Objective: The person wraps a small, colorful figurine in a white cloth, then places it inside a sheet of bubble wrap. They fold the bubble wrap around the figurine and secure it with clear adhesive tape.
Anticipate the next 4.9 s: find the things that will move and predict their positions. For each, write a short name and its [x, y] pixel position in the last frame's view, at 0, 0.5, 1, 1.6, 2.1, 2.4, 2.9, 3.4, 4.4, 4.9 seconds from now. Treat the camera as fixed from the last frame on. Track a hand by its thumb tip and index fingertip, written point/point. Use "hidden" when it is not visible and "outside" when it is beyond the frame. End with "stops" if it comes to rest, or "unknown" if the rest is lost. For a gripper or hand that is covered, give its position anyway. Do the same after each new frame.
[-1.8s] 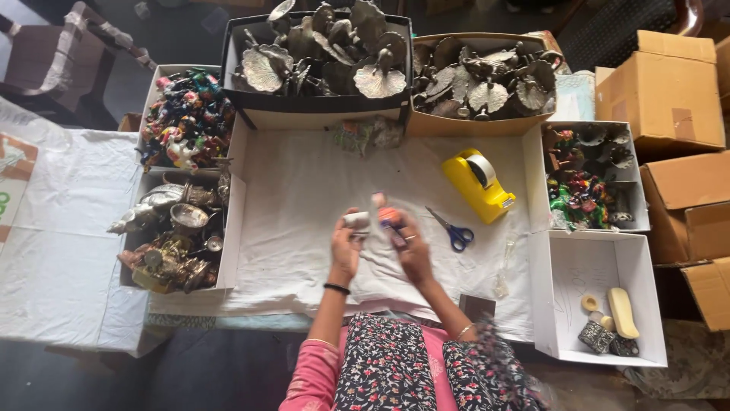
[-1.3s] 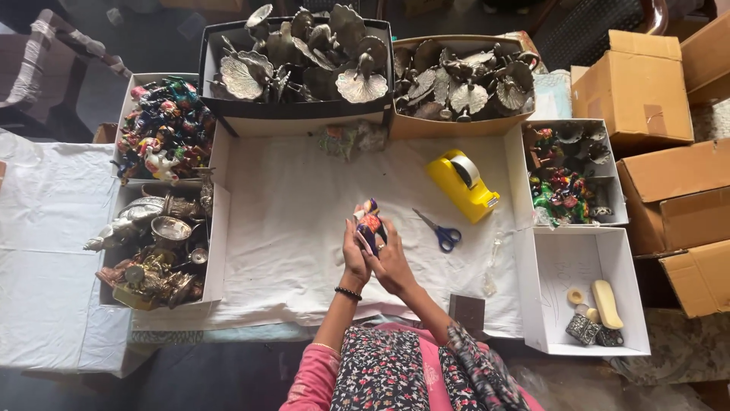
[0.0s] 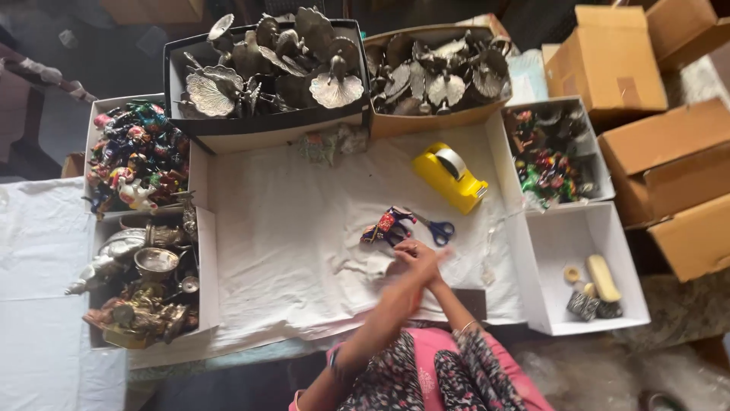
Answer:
blue and red animal figurine: [389, 225] [389, 225] [389, 225] [360, 219] [348, 249] [355, 256] [355, 261] hidden hidden hidden
small white cloth: [376, 249] [349, 270] [388, 272] [363, 210] [371, 247] [381, 256] [374, 261] [356, 234] hidden hidden
right hand: [397, 254]/[396, 248] [358, 299]/[351, 272] [397, 281]/[382, 266] [366, 231]/[361, 210] [365, 248]/[363, 251] [381, 252]/[375, 255] [386, 253]/[386, 256] [373, 248]/[361, 226] [365, 230]/[365, 225] [358, 238]/[362, 238]

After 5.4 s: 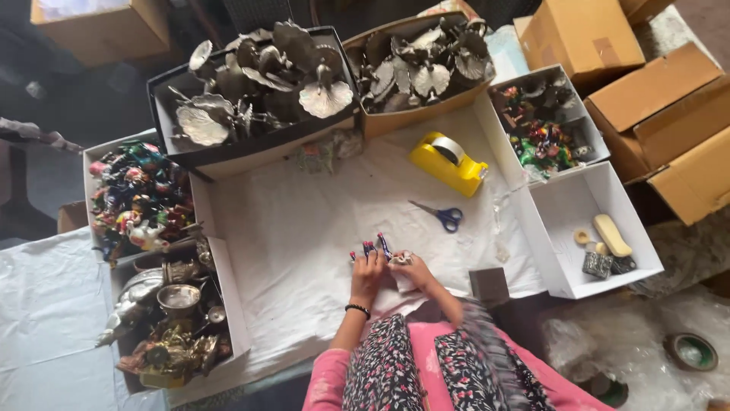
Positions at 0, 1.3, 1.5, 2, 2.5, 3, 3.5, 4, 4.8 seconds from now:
small white cloth: [403, 274] [434, 239] stops
clear bubble wrap sheet: hidden [587, 351] [587, 351] [556, 345] [567, 343] [590, 355] [567, 344] outside [407, 260]
brown packing tape roll: [609, 392] [609, 392] [609, 392] [611, 401] [617, 393] [623, 394] outside [590, 359] [615, 375]
left hand: [380, 262]/[379, 249] [467, 269]/[474, 247] [558, 348]/[572, 341] [579, 391]/[582, 378] [605, 375]/[590, 370] [602, 351]/[601, 346] [593, 376]/[583, 356] [576, 401]/[576, 401] [392, 281]/[398, 268]
right hand: [390, 271]/[388, 263] [588, 396]/[591, 385] [575, 393]/[579, 383] [580, 393]/[580, 389] [603, 394]/[594, 390] [616, 402]/[603, 396] outside [588, 355]/[605, 347] [586, 296]/[619, 292]

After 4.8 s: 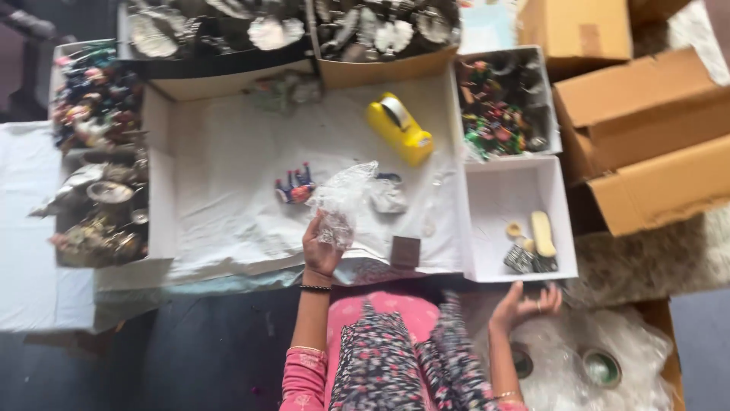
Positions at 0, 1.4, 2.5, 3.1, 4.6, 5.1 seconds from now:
blue and red animal figurine: [298, 188] [340, 195] [260, 148] [303, 178] [288, 173] [285, 174]
clear bubble wrap sheet: [341, 200] [281, 149] [240, 147] [277, 165] [285, 180] [281, 171]
left hand: [319, 215]/[328, 204] [266, 147]/[282, 134] [282, 189]/[276, 169] [271, 190]/[270, 174] [268, 161]/[270, 154] [251, 144]/[254, 140]
right hand: [519, 283]/[552, 287] [333, 204]/[346, 183] [263, 176]/[264, 149] [299, 208]/[300, 183] [289, 190]/[283, 167] [289, 193]/[278, 170]

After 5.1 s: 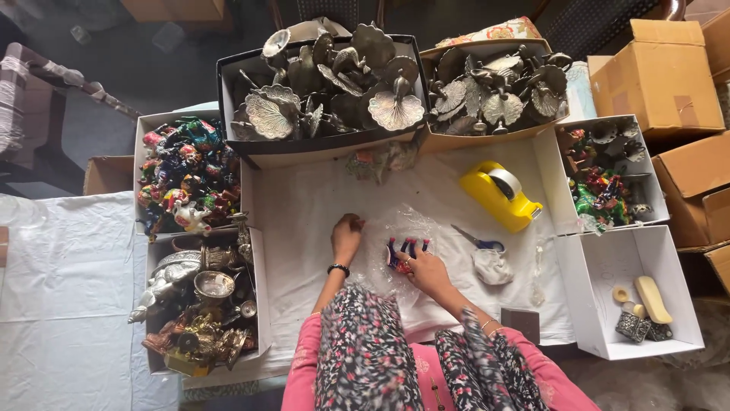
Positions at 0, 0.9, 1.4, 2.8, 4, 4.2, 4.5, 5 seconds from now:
left hand: [358, 223]/[359, 218] [389, 288]/[379, 264] [418, 297]/[390, 270] [409, 275]/[407, 252] [400, 281]/[406, 260] [401, 283]/[408, 265] [404, 279]/[410, 263] [400, 277]/[410, 260]
right hand: [409, 275]/[396, 252] [409, 272]/[394, 251] [417, 291]/[414, 267] [420, 285]/[429, 275] [432, 245]/[423, 237] [435, 226]/[426, 217] [410, 222]/[407, 218] [403, 218]/[389, 208]

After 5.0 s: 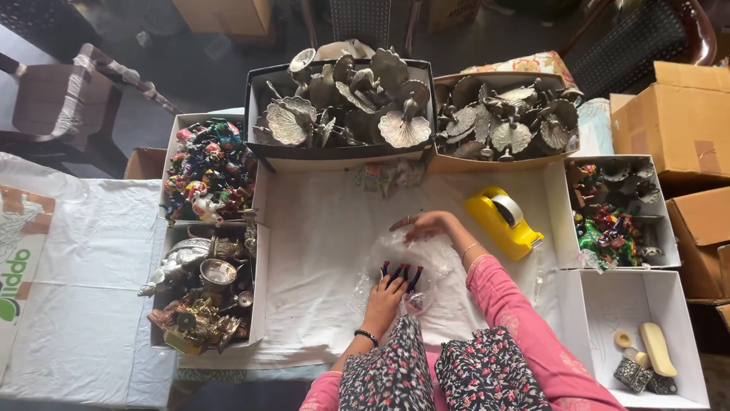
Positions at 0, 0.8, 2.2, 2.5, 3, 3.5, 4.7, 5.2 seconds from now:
blue and red animal figurine: [399, 282] [397, 286] [397, 293] [394, 294] [393, 298] [392, 297] [406, 299] [412, 285]
clear bubble wrap sheet: [401, 267] [408, 264] [382, 271] [383, 271] [382, 274] [388, 274] [407, 281] [391, 283]
left hand: [395, 297]/[406, 282] [396, 300]/[402, 279] [403, 312]/[396, 289] [401, 313]/[394, 292] [402, 312]/[392, 292] [396, 310]/[391, 293] [402, 316]/[405, 291] [410, 304]/[409, 278]
right hand: [403, 239]/[392, 229] [446, 241]/[452, 236] [409, 263]/[417, 257] [417, 255]/[423, 256] [415, 257]/[412, 249] [446, 248]/[439, 241] [437, 332]/[430, 323] [433, 334]/[433, 332]

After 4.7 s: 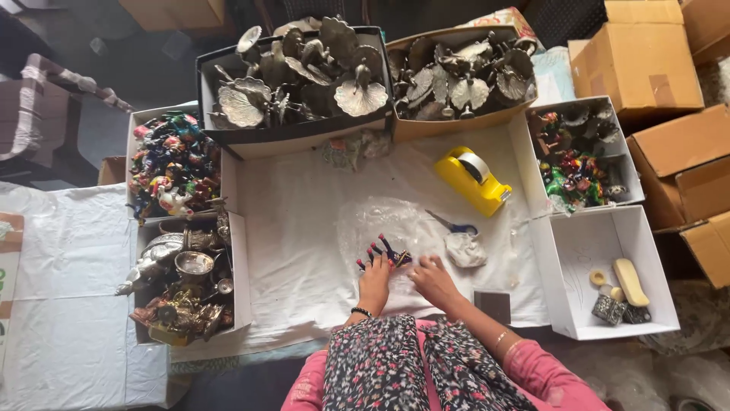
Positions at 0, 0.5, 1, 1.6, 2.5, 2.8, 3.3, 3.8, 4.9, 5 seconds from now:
blue and red animal figurine: [384, 257] [386, 241] [381, 256] [378, 261] [381, 260] [379, 262] stops
clear bubble wrap sheet: [383, 240] [368, 243] [367, 251] [367, 256] [362, 250] [364, 249] [368, 247] [366, 254] [359, 246] [359, 247]
left hand: [383, 275]/[383, 250] [387, 260]/[383, 235] [380, 275]/[374, 251] [376, 280]/[372, 260] [377, 275]/[379, 254] [373, 282]/[378, 257] [369, 276]/[378, 255] [390, 290]/[380, 269] [355, 260]/[353, 258] [355, 261]/[351, 257]
right hand: [415, 283]/[408, 276] [412, 286]/[413, 285] [404, 298]/[425, 251] [414, 297]/[406, 266] [411, 298]/[403, 289] [410, 295]/[402, 292] [409, 319]/[398, 294] [411, 300]/[408, 293] [398, 249]/[396, 250] [397, 251]/[395, 252]

